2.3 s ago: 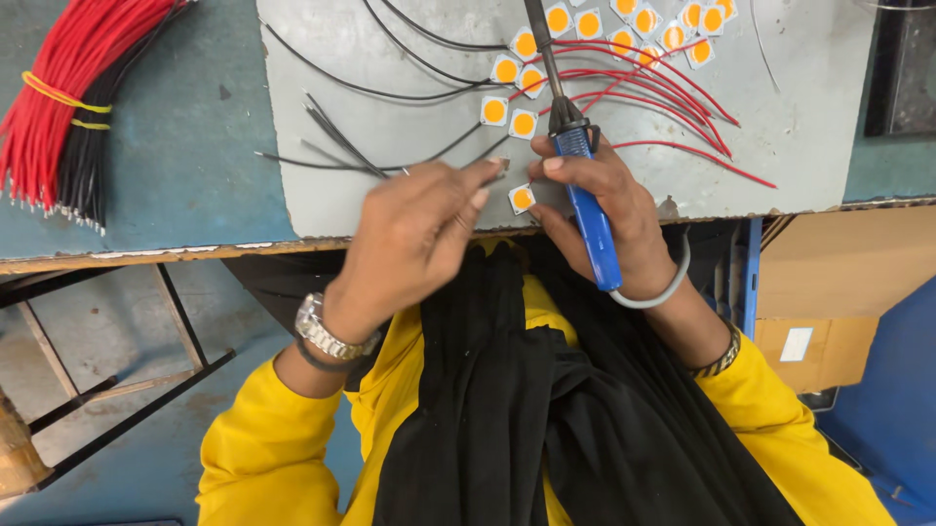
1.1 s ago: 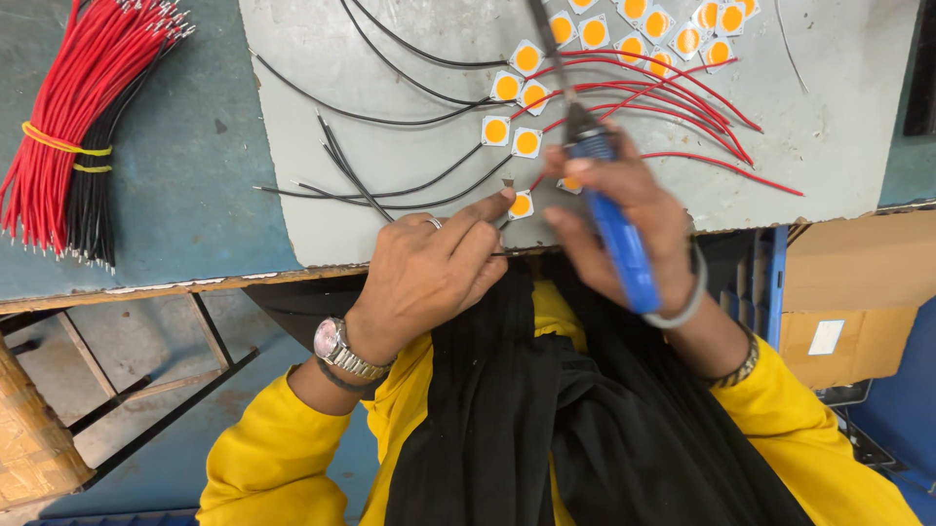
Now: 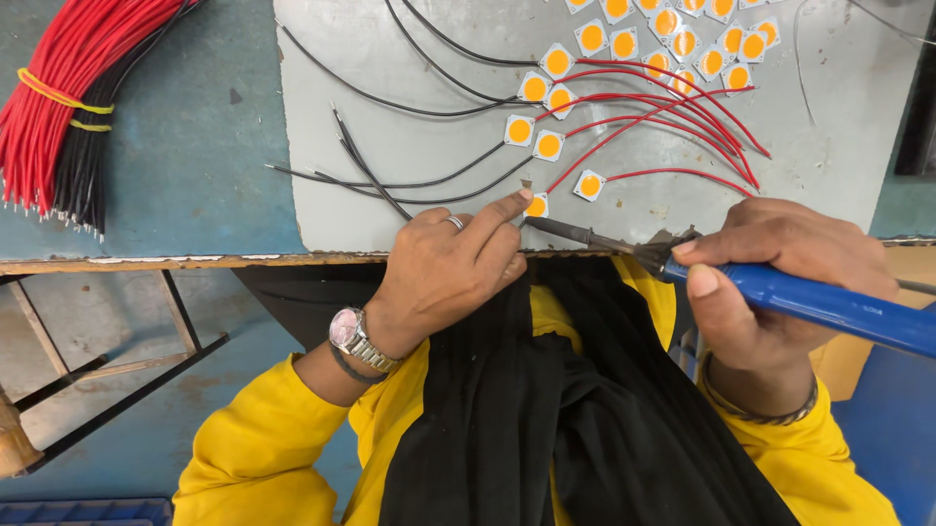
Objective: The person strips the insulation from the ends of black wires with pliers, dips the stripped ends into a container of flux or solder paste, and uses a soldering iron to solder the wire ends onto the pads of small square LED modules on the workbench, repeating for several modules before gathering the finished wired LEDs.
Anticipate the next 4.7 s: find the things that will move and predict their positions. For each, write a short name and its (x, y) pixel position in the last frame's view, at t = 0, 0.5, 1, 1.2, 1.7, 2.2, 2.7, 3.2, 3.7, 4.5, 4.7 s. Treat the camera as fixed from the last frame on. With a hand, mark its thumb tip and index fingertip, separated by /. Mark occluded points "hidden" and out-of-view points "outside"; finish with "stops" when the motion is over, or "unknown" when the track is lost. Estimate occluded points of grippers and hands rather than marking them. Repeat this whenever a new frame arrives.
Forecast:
blue soldering iron: (731, 278) (742, 301) (742, 276) (765, 229) (637, 199) (636, 204) (718, 214) (764, 297) (766, 295) (762, 284) (764, 283)
square LED module with wire leads: (589, 186) (589, 186) (589, 186) (589, 186) (585, 199) (581, 222) (569, 221) stops
short black wire: (388, 197) (389, 198) (390, 199) (385, 197) (425, 185) (438, 196) (430, 193) (437, 196) stops
left hand: (516, 252)/(496, 242) (514, 246)/(495, 241) (515, 248)/(497, 239) (511, 245)/(498, 230) (522, 234)/(543, 209) (536, 248)/(539, 237) (530, 263)/(525, 242) stops
right hand: (692, 258)/(698, 240) (674, 265)/(688, 259) (713, 253)/(721, 236) (758, 253)/(765, 204) (614, 218)/(622, 197) (606, 226)/(622, 212) (687, 243)/(730, 201) (770, 279)/(770, 271) (724, 268)/(726, 257) (734, 262)/(740, 255) (724, 259)/(733, 249)

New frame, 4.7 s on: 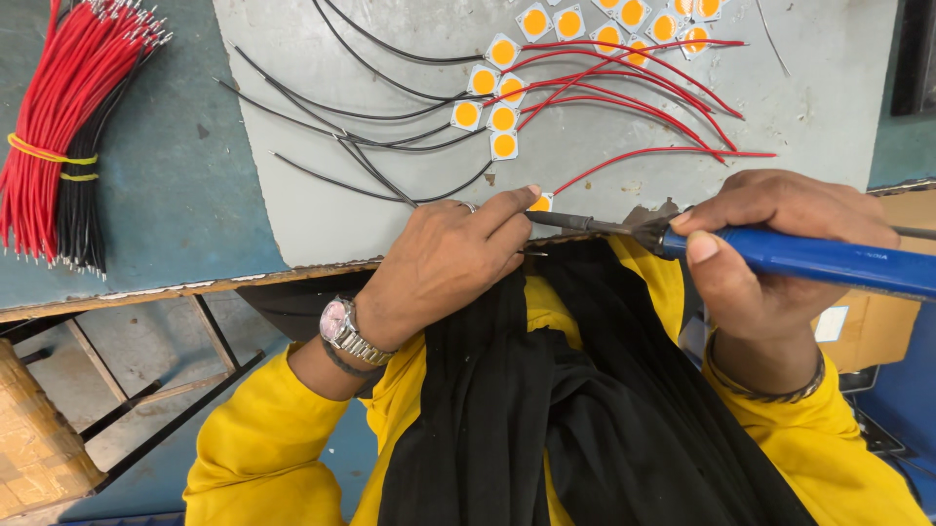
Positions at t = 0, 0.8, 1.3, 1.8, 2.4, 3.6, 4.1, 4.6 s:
short black wire: (409, 202) (408, 200) (408, 201) (408, 200) (408, 201) (389, 196) (457, 209) (533, 223)
left hand: (511, 248)/(503, 231) (512, 255)/(506, 228) (515, 259)/(508, 229) (514, 255)/(508, 229) (515, 255)/(510, 227) (508, 216)/(500, 212) (413, 197)/(417, 170) (691, 310)/(702, 283)
right hand: (686, 226)/(699, 214) (691, 228)/(702, 219) (689, 232)/(702, 225) (694, 228)/(709, 220) (711, 229)/(730, 224) outside unknown

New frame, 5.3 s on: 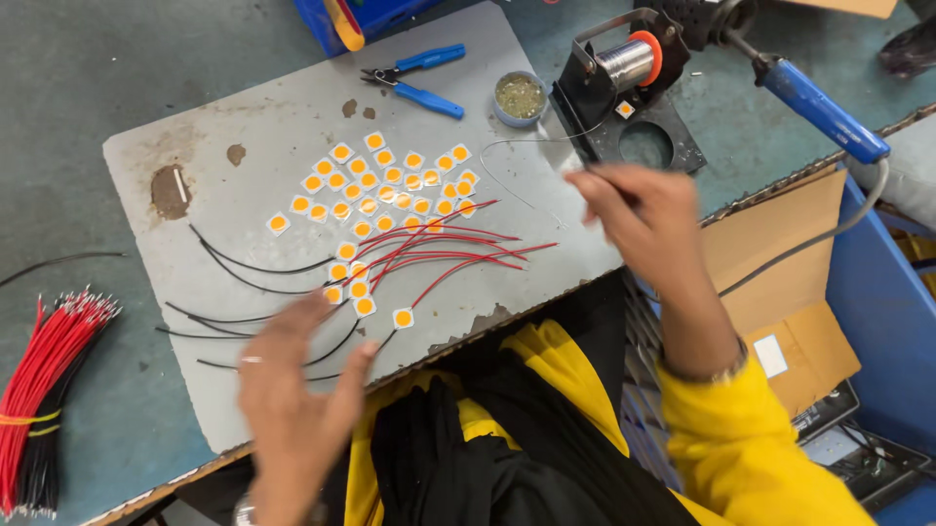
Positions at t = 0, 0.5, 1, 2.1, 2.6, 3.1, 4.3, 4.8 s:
bundle of red and black wires: (38, 402) (38, 402) (38, 402) (38, 402) (38, 402) (38, 402) (132, 445) (301, 379)
short black wire: (622, 190) (573, 157) hidden (364, 108) stops
pile of loose square LED modules: (380, 187) (380, 187) (380, 187) (380, 187) (380, 187) (380, 187) (406, 209) (404, 214)
left hand: (380, 345)/(331, 305) (338, 370)/(244, 268) (345, 386)/(268, 300) unknown
right hand: (592, 189)/(581, 186) (478, 79)/(503, 72) (372, 220)/(336, 171) (437, 248)/(431, 182) (425, 249)/(416, 188) (406, 246)/(405, 187) (330, 297)/(284, 226) (384, 270)/(350, 206)

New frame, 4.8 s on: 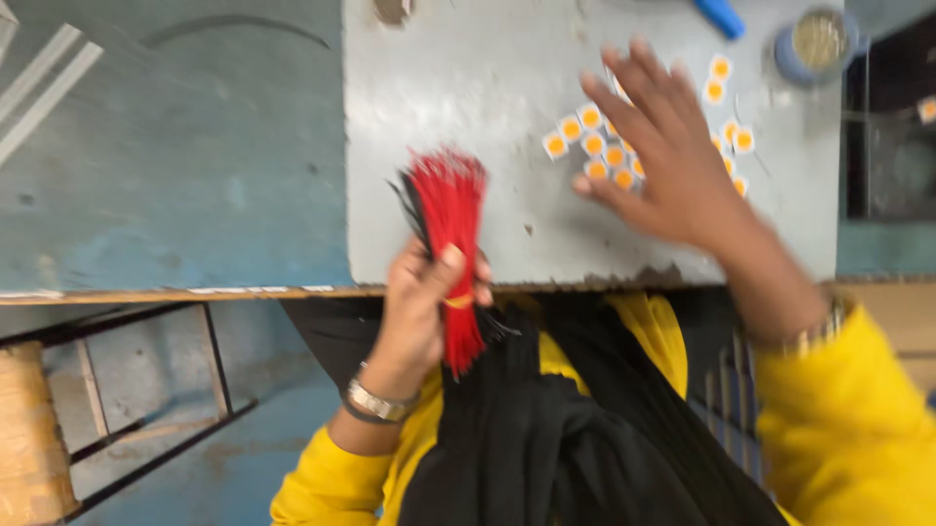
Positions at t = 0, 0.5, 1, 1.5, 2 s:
bundle of red and black wires: (450, 256) (507, 280) (514, 277) stops
left hand: (453, 251)/(463, 234) (501, 294)/(506, 259) (498, 290)/(505, 253) stops
right hand: (582, 185)/(591, 100) (531, 297)/(538, 263) (521, 294)/(532, 258) (515, 295)/(522, 253) (522, 281)/(526, 242)

